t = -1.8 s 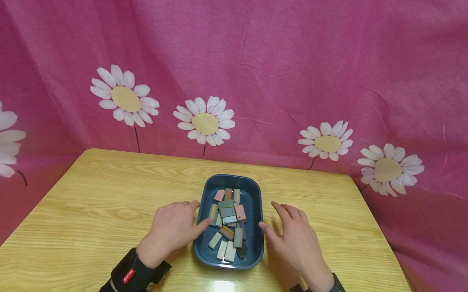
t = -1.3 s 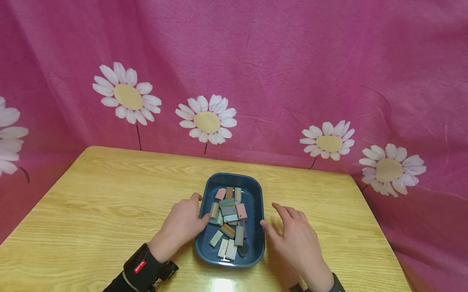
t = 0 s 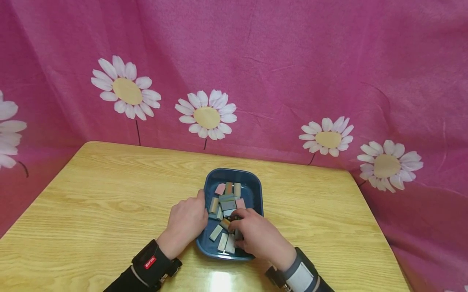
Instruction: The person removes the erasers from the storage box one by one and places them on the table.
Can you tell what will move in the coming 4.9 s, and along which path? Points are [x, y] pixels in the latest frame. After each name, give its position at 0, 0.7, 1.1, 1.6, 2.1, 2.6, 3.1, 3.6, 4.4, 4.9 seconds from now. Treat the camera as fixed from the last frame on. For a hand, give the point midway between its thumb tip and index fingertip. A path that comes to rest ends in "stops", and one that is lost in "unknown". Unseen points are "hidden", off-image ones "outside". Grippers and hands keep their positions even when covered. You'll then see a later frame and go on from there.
grey rectangular eraser: [238, 232] [255, 221] [266, 215] [286, 210] stops
tan and grey eraser: [214, 205] [214, 205] [214, 205] [214, 205] [214, 205] [214, 205] [214, 205] [213, 204] [222, 196] [253, 182]
right hand: [235, 234] [240, 230] [262, 215] [281, 210] [283, 213] [272, 200] [230, 191] [216, 203] [222, 196] [250, 183]

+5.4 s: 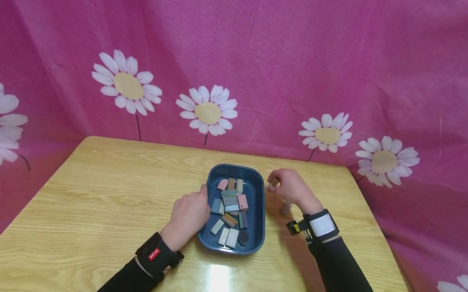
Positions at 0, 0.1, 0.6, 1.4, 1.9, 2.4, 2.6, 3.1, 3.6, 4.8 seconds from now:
tan and grey eraser: [273, 184] [273, 188] [273, 196] stops
olive green eraser: [229, 193] [229, 193] [229, 193] [229, 193] [229, 193] [227, 193] [227, 193] [225, 197] [225, 198] [278, 176]
right hand: [270, 184] [271, 187] [273, 195] [261, 176] [228, 177] [226, 187] [225, 188] [227, 192] [226, 194] [277, 176]

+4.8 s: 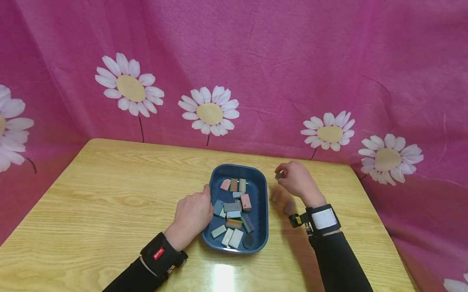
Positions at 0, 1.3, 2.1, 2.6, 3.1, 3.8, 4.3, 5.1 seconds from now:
olive green eraser: [280, 175] hidden [287, 192] stops
pink rectangular eraser: [246, 202] [246, 202] [246, 202] [244, 203] [242, 204] [243, 205] [258, 193] [297, 210]
right hand: [279, 175] [276, 180] [238, 192] [236, 197] [239, 198] [242, 197] [258, 185] [297, 206]

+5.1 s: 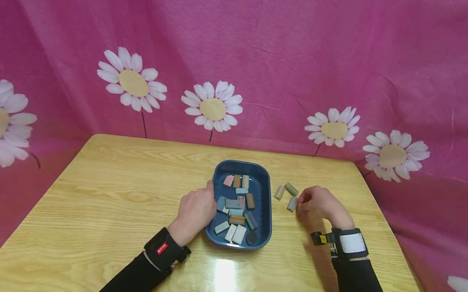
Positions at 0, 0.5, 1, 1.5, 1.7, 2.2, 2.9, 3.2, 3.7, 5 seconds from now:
dark grey eraser: [233, 204] [233, 204] [233, 204] [233, 204] [233, 204] [230, 203] [229, 202] [228, 201] [244, 188] [283, 209]
right hand: [300, 203] [302, 205] [287, 190] [249, 195] [237, 201] [230, 203] [233, 200] [232, 201] [248, 190] [284, 208]

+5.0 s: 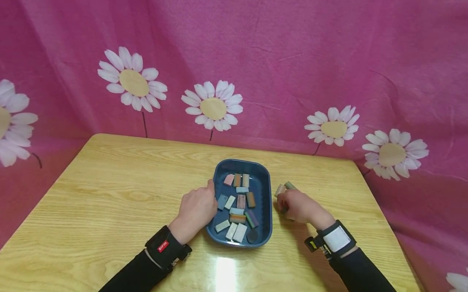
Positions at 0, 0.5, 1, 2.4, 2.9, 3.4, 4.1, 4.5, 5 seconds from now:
light blue eraser: [237, 211] [237, 211] [237, 211] [234, 212] [234, 214] [236, 213] [283, 195] [313, 200] [316, 201]
right hand: [285, 207] [281, 199] [253, 196] [235, 213] [235, 215] [236, 214] [282, 194] [309, 202] [313, 199]

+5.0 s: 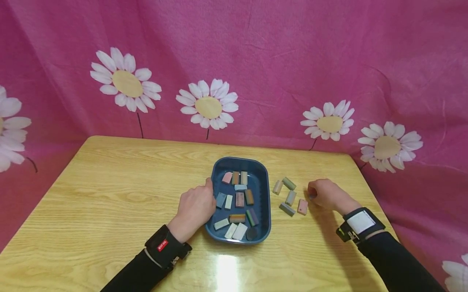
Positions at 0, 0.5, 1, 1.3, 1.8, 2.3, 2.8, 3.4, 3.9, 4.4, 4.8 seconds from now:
orange-brown and grey eraser: [237, 218] [237, 218] [237, 218] [234, 219] [234, 219] [236, 219] [255, 205] [290, 220] [290, 227] stops
right hand: [310, 195] [278, 188] [238, 208] [233, 213] [235, 219] [238, 218] [256, 207] [287, 220] [288, 226] [281, 210] [255, 202]

